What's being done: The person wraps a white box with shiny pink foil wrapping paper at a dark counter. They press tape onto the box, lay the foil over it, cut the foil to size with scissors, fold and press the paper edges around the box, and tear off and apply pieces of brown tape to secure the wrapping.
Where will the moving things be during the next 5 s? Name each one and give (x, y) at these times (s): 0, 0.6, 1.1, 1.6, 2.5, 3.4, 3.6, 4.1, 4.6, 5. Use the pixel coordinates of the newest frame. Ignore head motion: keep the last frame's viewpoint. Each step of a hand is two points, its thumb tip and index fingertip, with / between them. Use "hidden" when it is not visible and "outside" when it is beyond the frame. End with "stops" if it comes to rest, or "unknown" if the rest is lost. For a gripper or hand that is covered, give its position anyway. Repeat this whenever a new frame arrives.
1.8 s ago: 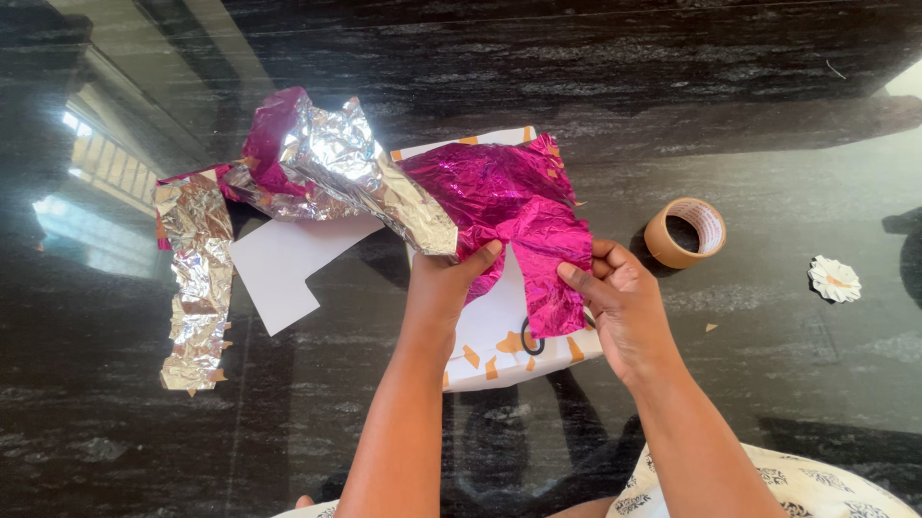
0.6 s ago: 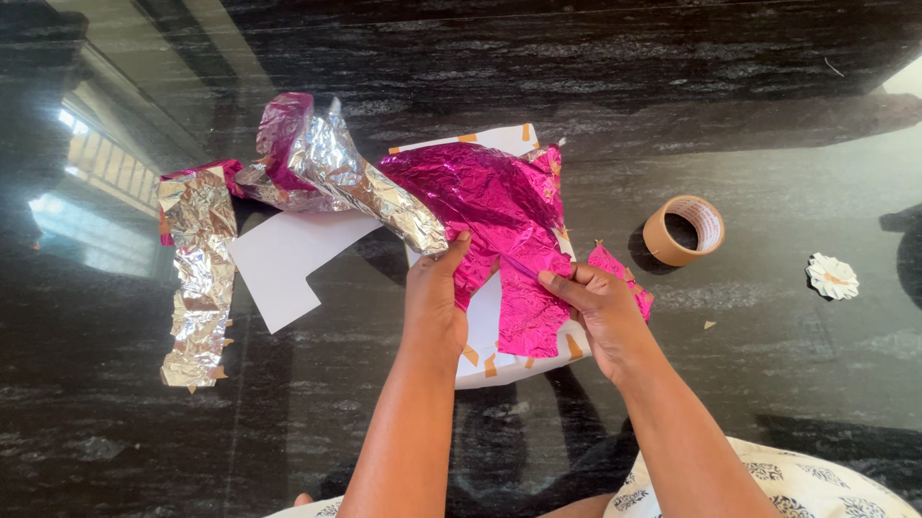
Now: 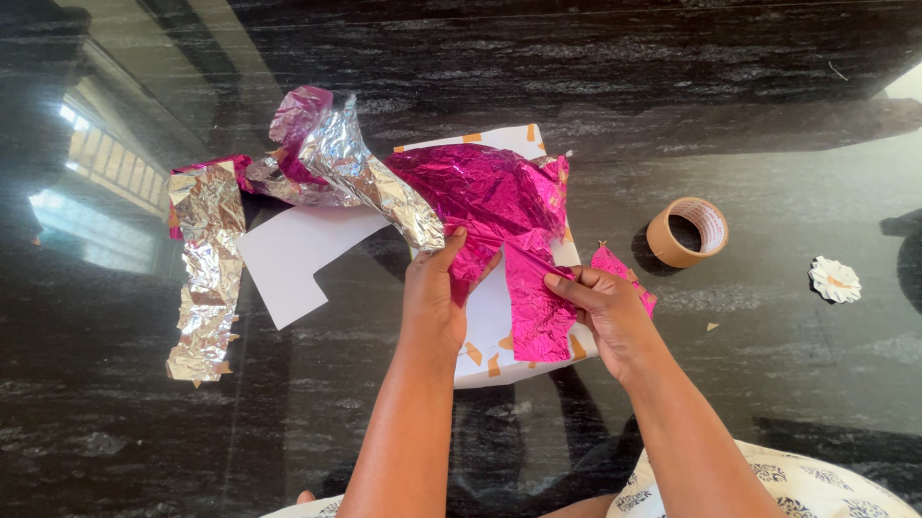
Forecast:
large pink and silver foil sheet: (392, 184) (397, 184) (379, 186) (215, 216) (200, 248) (193, 296) stops
small pink foil strip: hidden (511, 298) (512, 311) (529, 283) (558, 261) (597, 274) (630, 252) (559, 241) (535, 260) (528, 257)
white box: (488, 299) (488, 299) (488, 299) (488, 299) (488, 299) (514, 243) (526, 245) (530, 222) stops
left hand: (463, 232)/(461, 222) (451, 232)/(446, 219) (432, 229)/(431, 216) (268, 263)/(280, 244) (269, 287)/(176, 284) (448, 268)/(433, 262) (447, 257)/(449, 254) (511, 253)/(503, 248) (495, 254)/(494, 243) (479, 248)/(479, 235)
right hand: (553, 278)/(547, 284) (548, 282)/(542, 283) (545, 293)/(539, 296) (559, 279)/(562, 282) (582, 268)/(595, 268) (629, 269)/(637, 270) (641, 257)/(654, 259) (582, 265)/(584, 253) (586, 250)/(589, 226) (585, 252)/(589, 239)

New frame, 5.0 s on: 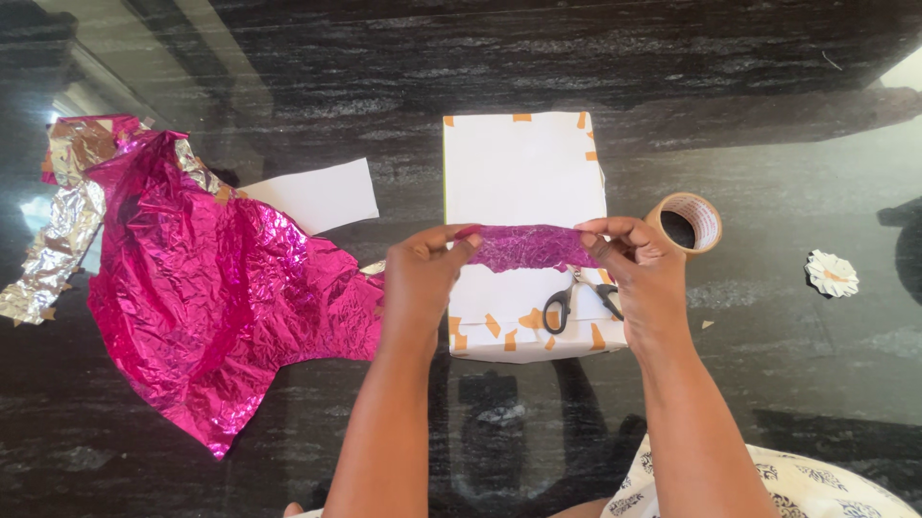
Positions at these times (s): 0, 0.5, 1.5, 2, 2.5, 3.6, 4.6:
small pink foil strip: (529, 246) (527, 219) (530, 224) (522, 228) (518, 240) (519, 253) (534, 261)
left hand: (480, 238)/(481, 225) (472, 242)/(477, 226) (474, 240)/(469, 238) (472, 242)/(456, 210) (470, 248)/(464, 237) (513, 264)/(493, 243) (505, 267)/(499, 259)
right hand: (585, 241)/(589, 228) (587, 234)/(590, 223) (586, 239)/(592, 238) (589, 233)/(592, 241) (567, 249)/(581, 210) (570, 240)/(577, 225) (592, 228)/(580, 215)

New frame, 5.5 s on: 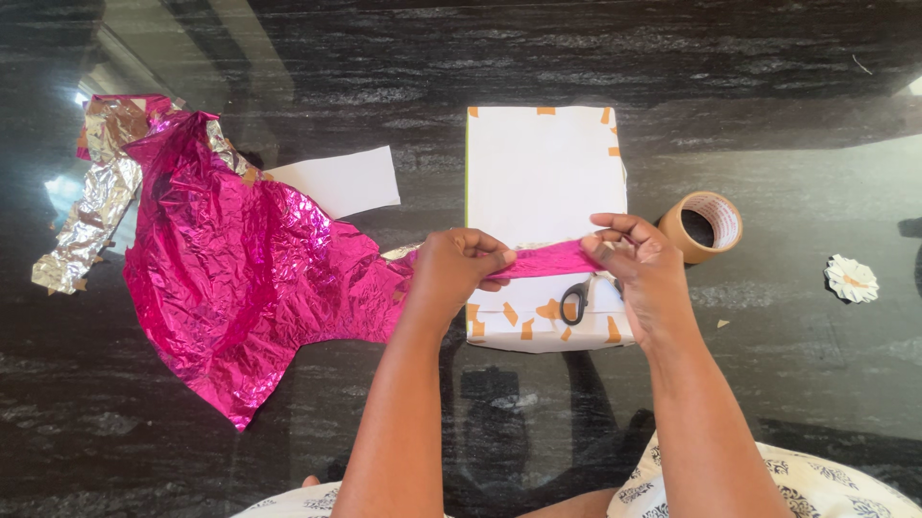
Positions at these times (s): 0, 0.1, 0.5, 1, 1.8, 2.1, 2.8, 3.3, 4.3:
small pink foil strip: (545, 259) (531, 249) (530, 232) (557, 256) (553, 289) (538, 293) (530, 300) (529, 295) (561, 279)
black-handled scissors: (586, 291) (586, 291) (605, 271) (615, 227) (615, 243) stops
left hand: (510, 255)/(506, 254) (498, 246)/(494, 245) (491, 234)/(488, 231) (515, 251)/(513, 250) (513, 283)/(507, 284) (502, 288)/(493, 273) (465, 294)/(475, 281) (478, 290)/(475, 274) (502, 254)/(503, 242)
right hand: (593, 244)/(597, 222) (600, 252)/(622, 235) (576, 303)/(615, 256) (650, 222)/(626, 222) (590, 293)/(594, 278) (584, 295)/(590, 292) (577, 302)/(589, 303) (581, 302)/(586, 273) (608, 277)/(609, 275)

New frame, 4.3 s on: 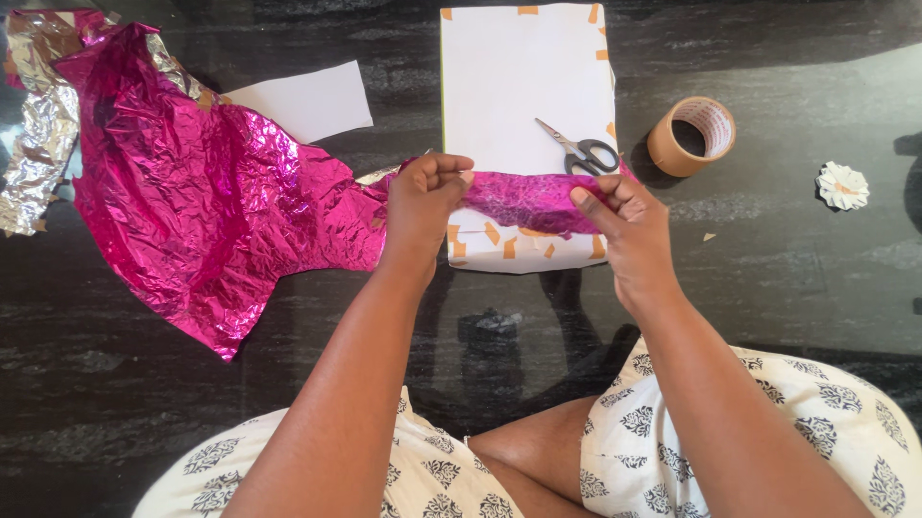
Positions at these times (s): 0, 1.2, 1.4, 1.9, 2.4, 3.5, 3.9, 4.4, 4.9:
small pink foil strip: (530, 201) (503, 239) (501, 237) (500, 236) (494, 238) (516, 236) (534, 230) (540, 225) (550, 224)
left hand: (471, 179)/(472, 167) (439, 227)/(439, 223) (439, 233)/(441, 228) (435, 236)/(435, 230) (438, 237)/(436, 231) (481, 258)/(494, 220) (477, 258)/(495, 219) (487, 251)/(499, 218) (514, 266)/(514, 215)
right hand: (576, 196)/(577, 194) (547, 233)/(558, 210) (550, 230)/(562, 206) (550, 228)/(562, 205) (523, 242)/(528, 213) (525, 268)/(515, 233) (553, 256)/(567, 204) (562, 260)/(558, 229) (561, 263)/(554, 228)

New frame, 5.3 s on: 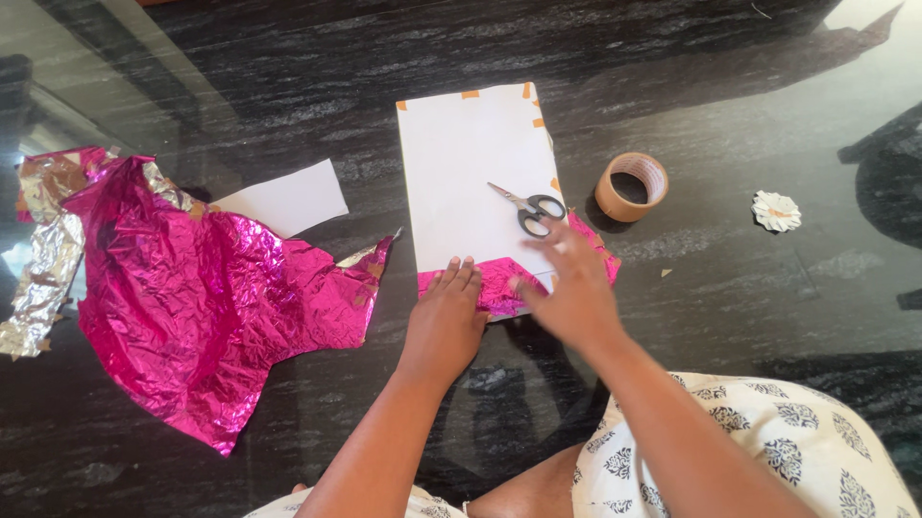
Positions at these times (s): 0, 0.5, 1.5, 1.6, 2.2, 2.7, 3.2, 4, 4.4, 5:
small pink foil strip: (497, 286) (513, 281) (422, 301) stops
black-handled scissors: (530, 210) (530, 210) (530, 210) (530, 210) (530, 210) (530, 210) (530, 210) (530, 210) (514, 220) (496, 266)
brown tape roll: (631, 187) (630, 194) (426, 218) (424, 224) (434, 238) (457, 256) (474, 267) (438, 273) (432, 269) (454, 292)
left hand: (483, 315)/(475, 270) (494, 302)/(487, 266) (427, 239)/(421, 224) (431, 246)/(423, 227) (437, 247)/(433, 233) (448, 263)/(449, 246) (461, 272)/(460, 242) (426, 242)/(428, 231) (410, 232)/(413, 228) (442, 252)/(443, 247)
right hand: (518, 283)/(531, 242) (616, 224)/(634, 205) (454, 212)/(461, 192) (438, 230)/(441, 204) (450, 226)/(454, 217) (475, 230)/(481, 222) (494, 224)/(495, 223) (552, 204)/(552, 192) (534, 237)/(535, 214) (530, 292)/(509, 239)

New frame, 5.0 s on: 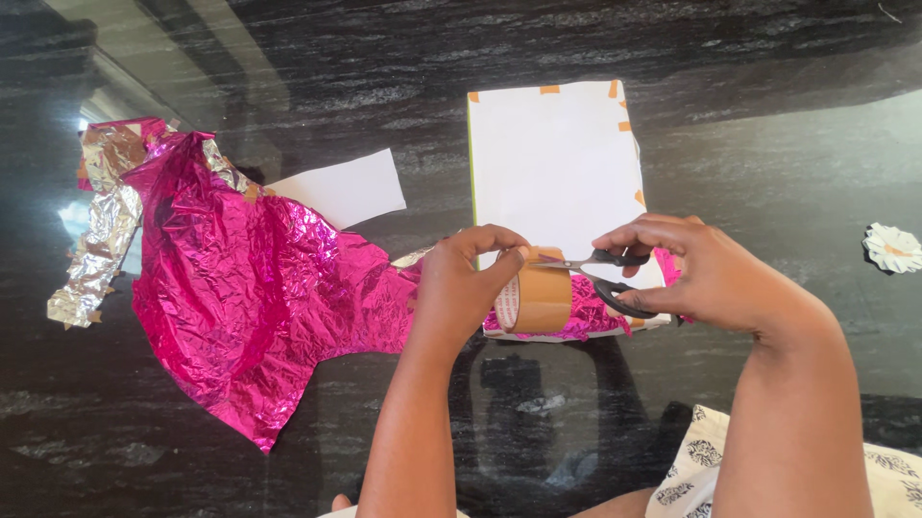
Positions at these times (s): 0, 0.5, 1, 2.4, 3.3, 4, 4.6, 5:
small pink foil strip: (581, 312) (581, 312) (581, 312) (581, 312) (581, 312) (503, 320) (497, 318) (495, 317)
black-handled scissors: (594, 272) (588, 273) (631, 231) (598, 229) stops
brown tape roll: (533, 295) (534, 300) (578, 187) stops
small piece of brown tape: hidden hidden (506, 230) (556, 268) (534, 244) (487, 284) (486, 273) (483, 278)
left hand: (524, 251)/(523, 246) (531, 256)/(526, 250) (498, 234)/(505, 228) (548, 260)/(486, 278) (449, 264)/(438, 279) (465, 291)/(459, 288) stops
right hand: (615, 303)/(594, 243) (610, 301)/(588, 249) (635, 259)/(641, 215) (585, 210)/(580, 210) (544, 244)/(540, 244) (496, 280)/(497, 284) (495, 273)/(499, 273) (490, 277)/(494, 276)

